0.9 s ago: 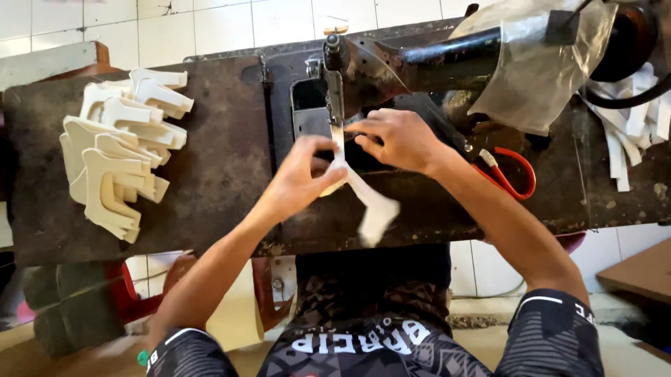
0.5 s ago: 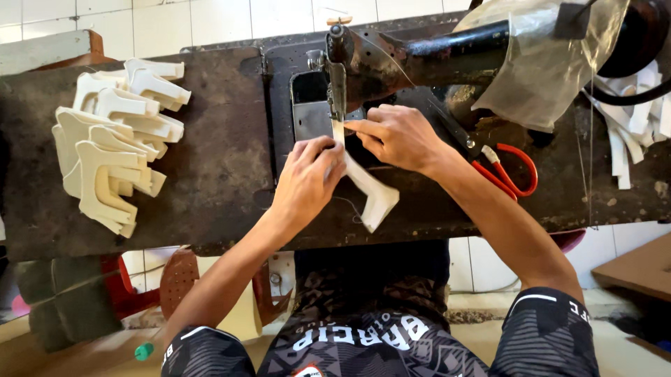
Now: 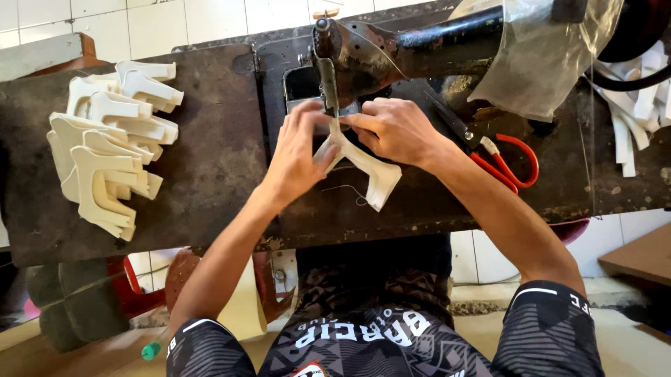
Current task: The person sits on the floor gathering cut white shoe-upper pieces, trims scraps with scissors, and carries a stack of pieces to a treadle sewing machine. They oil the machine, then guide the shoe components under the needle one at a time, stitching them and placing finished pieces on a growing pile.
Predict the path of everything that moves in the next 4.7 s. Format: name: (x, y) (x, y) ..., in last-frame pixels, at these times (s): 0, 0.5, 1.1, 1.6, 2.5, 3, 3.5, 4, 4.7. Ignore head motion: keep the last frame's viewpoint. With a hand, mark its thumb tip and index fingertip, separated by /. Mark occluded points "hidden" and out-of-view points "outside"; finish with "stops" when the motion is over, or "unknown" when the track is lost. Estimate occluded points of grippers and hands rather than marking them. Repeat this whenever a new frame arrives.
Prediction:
white Y-shaped shoe-upper piece: (349, 153) (349, 141) (351, 132) (350, 123) (348, 121) (325, 177) (294, 126) (282, 119) (291, 119)
black sewing machine handwheel: (631, 27) (631, 27) (645, 20) (654, 14) (661, 5) (662, 3) (648, 16) stops
small white fabric strip: hidden hidden hidden hidden hidden hidden (484, 282) (367, 131) (339, 127)
left hand: (337, 149)/(327, 118) (332, 134)/(314, 100) (333, 122)/(315, 98) (331, 120)/(313, 93) (331, 121)/(313, 127) (304, 181)/(292, 188) (290, 134)/(277, 121) (336, 149)/(326, 138) (335, 155)/(329, 143)
right hand: (358, 133)/(343, 121) (359, 131)/(346, 120) (632, 17)/(620, 17) outside (445, 95)/(447, 81) outside (555, 310)/(558, 279) (379, 134)/(378, 121) (348, 123)/(355, 119)

